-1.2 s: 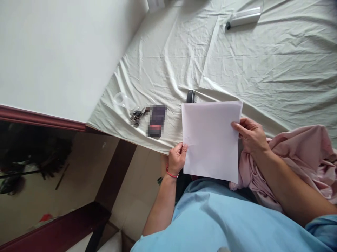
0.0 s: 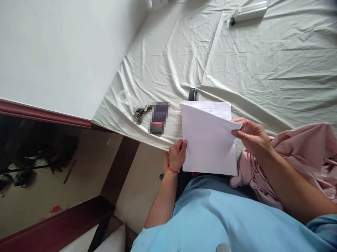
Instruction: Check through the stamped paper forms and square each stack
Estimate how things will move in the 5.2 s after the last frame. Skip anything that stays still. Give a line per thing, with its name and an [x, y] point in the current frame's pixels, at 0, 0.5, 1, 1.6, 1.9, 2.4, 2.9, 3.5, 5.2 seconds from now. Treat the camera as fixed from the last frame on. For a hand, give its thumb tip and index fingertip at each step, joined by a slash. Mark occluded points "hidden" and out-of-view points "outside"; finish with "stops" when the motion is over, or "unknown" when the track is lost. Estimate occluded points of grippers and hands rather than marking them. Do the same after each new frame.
stack of white paper forms: [209, 139] [209, 146] [209, 144] [209, 143] [209, 142] [209, 140] [209, 139] [209, 138] [212, 139]
left hand: [187, 140]/[187, 147] [186, 144]/[188, 140] unknown
right hand: [232, 132]/[235, 131] [243, 175]/[238, 178] [242, 126]/[238, 136] [232, 124]/[232, 122] [232, 126]/[228, 125] [231, 127]/[228, 127] [238, 153]/[225, 134] [235, 132]/[235, 130] [232, 122]/[239, 126]

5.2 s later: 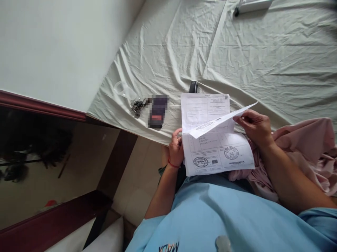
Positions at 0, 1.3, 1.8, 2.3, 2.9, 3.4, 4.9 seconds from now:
stack of white paper forms: [212, 134] [210, 137] [211, 132] [221, 143] [210, 136] [214, 134] [209, 141]
left hand: [188, 138]/[182, 130] [188, 142]/[185, 137] [186, 138]/[184, 133] [186, 138]/[184, 131] [190, 138]/[188, 137] [189, 143]/[188, 140] [189, 134]/[189, 132]
right hand: [233, 116]/[239, 121] [252, 133]/[240, 137] [241, 131]/[234, 125] [233, 137]/[228, 130] [234, 117]/[237, 111] [235, 118]/[228, 116] [219, 122]/[214, 127]

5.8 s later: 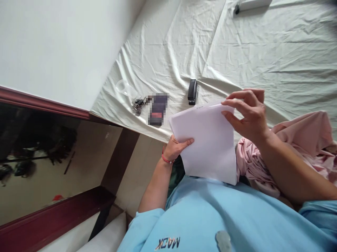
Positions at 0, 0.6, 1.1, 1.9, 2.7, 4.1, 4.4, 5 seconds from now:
stack of white paper forms: [207, 143] [209, 145] [209, 144] [211, 145] [212, 148] [203, 143] [202, 141] [197, 138]
left hand: [194, 140]/[192, 135] [198, 141]/[194, 139] [195, 137]/[194, 137] [197, 138]/[195, 141] [193, 134]/[191, 144] [181, 120]/[182, 132] [184, 117]/[185, 124] [177, 109]/[181, 113]
right hand: [222, 111]/[221, 104] [217, 110]/[213, 113] [217, 105]/[213, 110] [205, 118]/[188, 106] [194, 127]/[176, 121] [208, 103]/[212, 110] [209, 104]/[208, 107] [211, 103]/[211, 106]

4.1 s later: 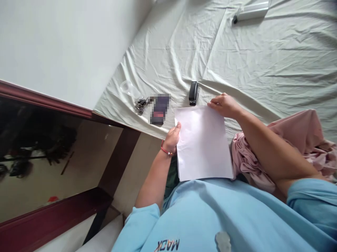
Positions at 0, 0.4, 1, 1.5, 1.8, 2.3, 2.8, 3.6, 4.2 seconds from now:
stack of white paper forms: [203, 142] [202, 140] [197, 137] [199, 135] [202, 134] [209, 133] [209, 134] [210, 134] [206, 141]
left hand: [182, 119]/[183, 130] [184, 116]/[185, 123] [178, 109]/[182, 113] [181, 109]/[180, 114] [182, 109]/[184, 114] [185, 107]/[187, 112] [186, 107]/[188, 111] [187, 105]/[190, 111] [180, 114]/[182, 119]
right hand: [208, 104]/[212, 111] [209, 105]/[208, 108] [211, 104]/[211, 107] [212, 102]/[211, 104] [214, 101]/[212, 102] [218, 100]/[217, 100] [204, 102]/[193, 94] [204, 106]/[190, 100] [203, 103]/[204, 110]

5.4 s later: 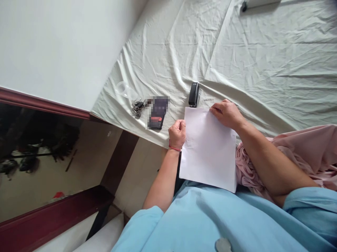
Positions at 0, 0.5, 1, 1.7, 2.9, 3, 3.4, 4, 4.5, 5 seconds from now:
left hand: [183, 120]/[185, 126] [183, 121]/[186, 126] [183, 121]/[186, 126] [184, 120]/[185, 127] [183, 119]/[185, 119] [184, 119]/[185, 117] [185, 120]/[185, 116] [185, 130]/[186, 124] [186, 143]/[186, 136] [184, 141]/[184, 145]

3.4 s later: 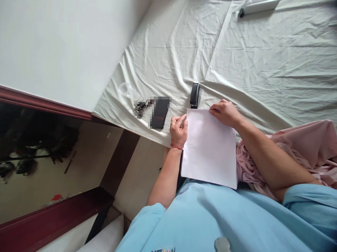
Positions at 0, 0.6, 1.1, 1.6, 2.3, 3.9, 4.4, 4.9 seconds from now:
left hand: [186, 119]/[187, 115] [187, 129]/[187, 123] [187, 141]/[187, 135] [186, 140]/[185, 144] [215, 149]/[215, 149] [210, 152]/[213, 150] [181, 146]/[184, 138] [186, 143]/[186, 144]

